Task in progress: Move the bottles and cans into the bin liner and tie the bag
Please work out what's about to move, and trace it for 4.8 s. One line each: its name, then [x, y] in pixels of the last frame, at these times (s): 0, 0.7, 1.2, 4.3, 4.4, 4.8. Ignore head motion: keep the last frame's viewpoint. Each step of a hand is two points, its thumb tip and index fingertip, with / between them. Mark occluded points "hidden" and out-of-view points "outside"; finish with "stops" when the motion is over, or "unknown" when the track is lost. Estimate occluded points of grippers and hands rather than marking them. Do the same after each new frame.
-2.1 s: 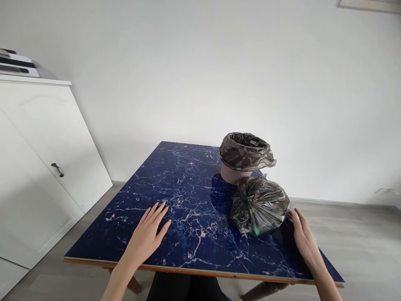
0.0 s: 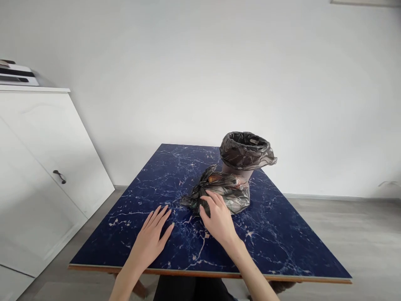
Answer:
black plastic bag: [219, 191] [197, 201] [200, 215] [191, 240] [191, 239] [190, 234]
left hand: [172, 228]/[173, 209] [166, 222]/[168, 205] [168, 222]/[168, 208] [187, 254]/[185, 213] [193, 245]/[192, 205] [169, 232]/[174, 217]
right hand: [204, 206]/[201, 199] [191, 229]/[188, 222] [198, 246]/[191, 238] [234, 233]/[238, 212] [237, 231]/[240, 214] [240, 230]/[241, 216]

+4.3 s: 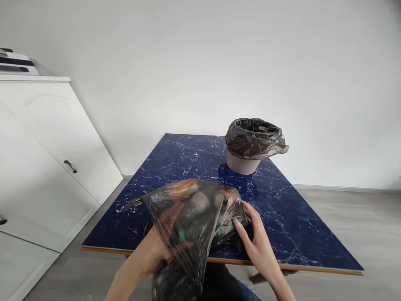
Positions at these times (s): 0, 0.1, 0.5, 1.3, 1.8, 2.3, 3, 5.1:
black plastic bag: [194, 227] [194, 226] [193, 221] [195, 216] [192, 218] [191, 218] [191, 218] [195, 221]
clear plastic bottle with teal cap: hidden hidden [186, 205] [177, 201] [98, 170] [143, 158] [146, 156] [146, 156]
clear plastic bottle with teal cap: hidden hidden hidden hidden [198, 218] [198, 218] [198, 218] [131, 167]
left hand: [190, 241]/[188, 202] [195, 232]/[194, 193] [171, 220]/[177, 206] [163, 207]/[162, 199] [83, 155]/[69, 148] [140, 140]/[134, 139] [138, 193]/[141, 204] [126, 150]/[117, 145]
right hand: [237, 221]/[242, 202] [241, 219]/[244, 203] [244, 219]/[245, 206] [243, 219]/[244, 207] [242, 219]/[244, 206] [241, 219]/[243, 206] [243, 219]/[244, 207] [259, 218]/[258, 212]

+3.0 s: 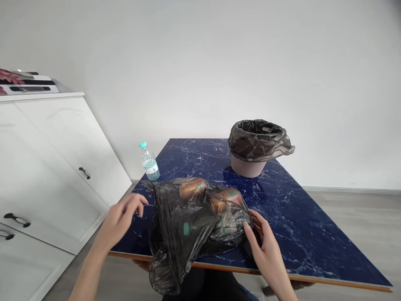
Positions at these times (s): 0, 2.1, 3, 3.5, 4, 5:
black plastic bag: [194, 222] [198, 225] [205, 225] [205, 223] [206, 224] [240, 232]
clear plastic bottle with teal cap: [202, 222] [136, 173] [139, 170] stops
orange soda can: [226, 200] [226, 200] [226, 200] [227, 206] [188, 202] [130, 196]
left hand: [142, 198]/[145, 209] [131, 157]/[123, 152] [207, 227]/[215, 208] [212, 221]/[215, 202] unknown
right hand: [247, 225]/[249, 211] [264, 223]/[264, 217] [263, 222]/[262, 217] [263, 222]/[261, 217] [263, 221]/[267, 215] [307, 222]/[313, 221]

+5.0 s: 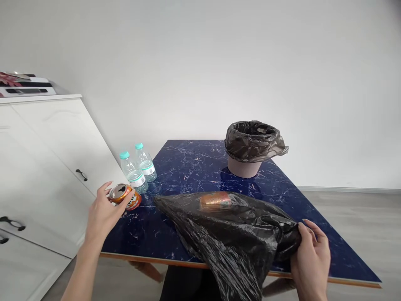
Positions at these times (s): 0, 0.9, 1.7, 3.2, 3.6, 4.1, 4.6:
orange soda can: [215, 201] [215, 201] [214, 198] [158, 180] [157, 177] stops
left hand: [134, 190]/[112, 183] [191, 240]/[204, 236] [210, 214]/[213, 201] [158, 183]/[164, 173] [160, 178]/[164, 166] [197, 219]/[201, 205] [206, 284]/[205, 247]
right hand: [299, 221]/[305, 220] [296, 221]/[301, 220] [294, 221]/[295, 219] [301, 225]/[305, 226] [298, 223]/[301, 224] [298, 223]/[300, 224] [301, 239]/[306, 233]

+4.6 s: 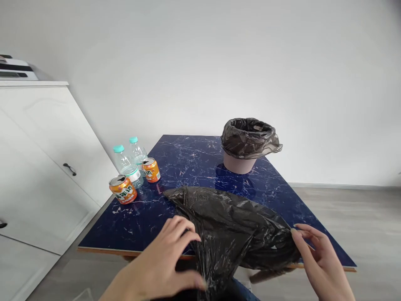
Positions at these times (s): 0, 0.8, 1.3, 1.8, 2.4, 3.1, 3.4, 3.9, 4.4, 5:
black plastic bag: [231, 227] [224, 229] [213, 235] [212, 247] [207, 246] [193, 228] [196, 229] [186, 229] [180, 225] [202, 219]
left hand: [202, 276]/[200, 241] [178, 258]/[173, 224] [164, 268]/[165, 277] unknown
right hand: [292, 231]/[295, 226] [266, 240]/[271, 226] [264, 249]/[266, 229] [282, 234]/[278, 221] [238, 232]/[234, 225] [240, 232]/[241, 205] [225, 254]/[226, 217] [227, 243]/[223, 215] [208, 229]/[211, 205] [230, 219]/[234, 200]

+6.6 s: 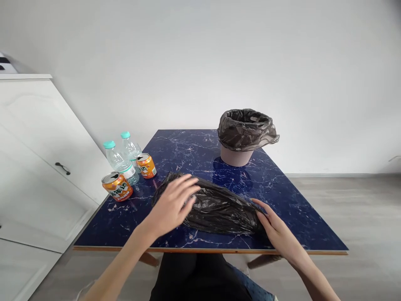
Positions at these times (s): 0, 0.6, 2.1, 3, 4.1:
black plastic bag: [212, 207] [209, 203] [201, 198] [201, 221] [200, 222]
left hand: [193, 198]/[200, 184] [209, 199]/[211, 183] [200, 223]/[206, 202] [197, 250]/[198, 253] [178, 254]/[177, 243]
right hand: [257, 209]/[251, 199] [219, 216]/[219, 196] [240, 228]/[240, 205] [244, 298]/[229, 266] [197, 195]/[193, 180]

